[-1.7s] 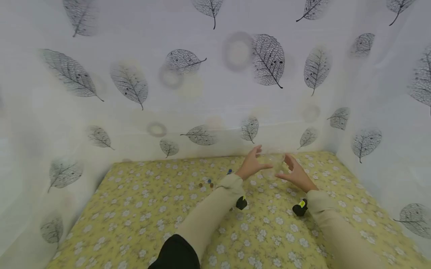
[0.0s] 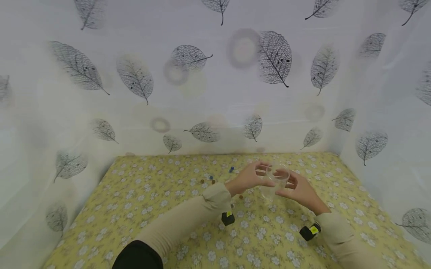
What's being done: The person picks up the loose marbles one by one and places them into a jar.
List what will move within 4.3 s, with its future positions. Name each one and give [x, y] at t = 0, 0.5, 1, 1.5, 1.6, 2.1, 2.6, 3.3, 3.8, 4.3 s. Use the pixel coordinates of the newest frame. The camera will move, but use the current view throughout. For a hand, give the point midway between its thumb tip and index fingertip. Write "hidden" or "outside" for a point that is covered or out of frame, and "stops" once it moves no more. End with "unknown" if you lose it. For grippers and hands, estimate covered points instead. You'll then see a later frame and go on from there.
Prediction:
clear glass jar: [275, 184] [267, 203] [260, 214] [260, 215] [260, 215] [259, 215] [261, 208] stops
left hand: [274, 175] [265, 197] [260, 209] [260, 210] [260, 210] [259, 211] [262, 203] [240, 197] [211, 202] [204, 215]
right hand: [276, 181] [268, 202] [261, 214] [261, 215] [261, 214] [260, 212] [263, 204] stops

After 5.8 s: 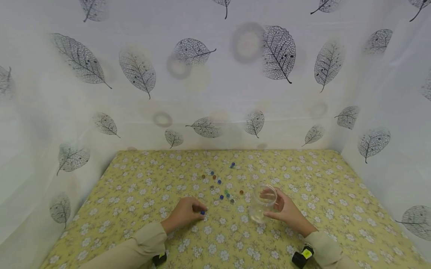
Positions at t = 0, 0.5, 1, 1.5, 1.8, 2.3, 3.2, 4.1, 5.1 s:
dark blue marble: [203, 213] [202, 207] [201, 188] [217, 182] [231, 181] [252, 183] [252, 207] stops
left hand: [206, 215] [205, 209] [204, 190] [220, 183] [235, 183] [256, 185] [262, 189] [238, 182] [205, 174]

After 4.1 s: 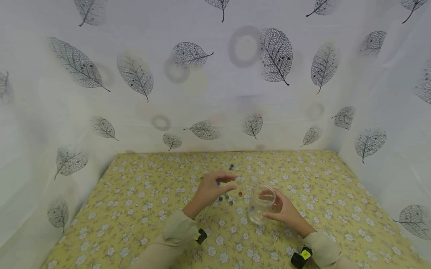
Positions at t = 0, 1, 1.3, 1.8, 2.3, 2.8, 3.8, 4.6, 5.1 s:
amber marble: [202, 179] hidden hidden hidden [202, 179] [202, 178] [201, 174] [207, 177] [222, 184]
left hand: [237, 183] [204, 175] [204, 175] [204, 177] [205, 178] [204, 179] [202, 175] [209, 178] [225, 185]

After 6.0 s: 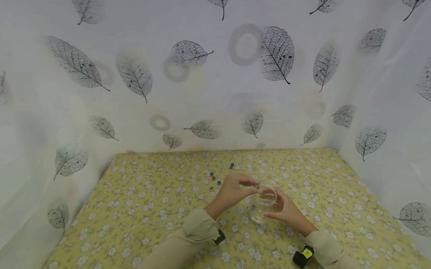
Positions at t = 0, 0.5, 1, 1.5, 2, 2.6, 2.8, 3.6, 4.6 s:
left hand: [259, 188] [264, 186] [267, 186] [269, 185] [264, 186] [249, 184] [244, 183] [233, 181] [226, 193]

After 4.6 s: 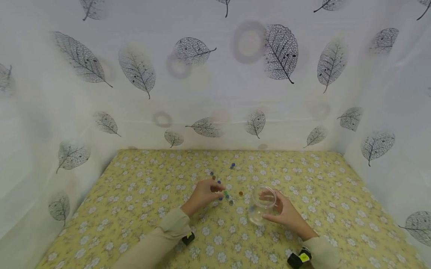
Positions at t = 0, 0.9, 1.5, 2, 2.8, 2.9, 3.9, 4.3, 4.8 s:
dark blue marble: [220, 199] [220, 199] [220, 198] [221, 198] [223, 190] [225, 188] [244, 185] [253, 185] [261, 190]
left hand: [225, 193] [225, 199] [223, 201] [222, 203] [225, 192] [227, 191] [247, 186] [257, 186] [265, 191]

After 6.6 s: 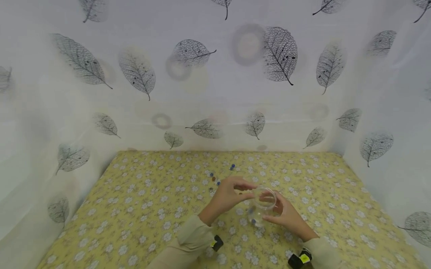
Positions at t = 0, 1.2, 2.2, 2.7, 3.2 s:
left hand: [256, 192] [232, 184] [216, 185] [216, 189] [214, 190]

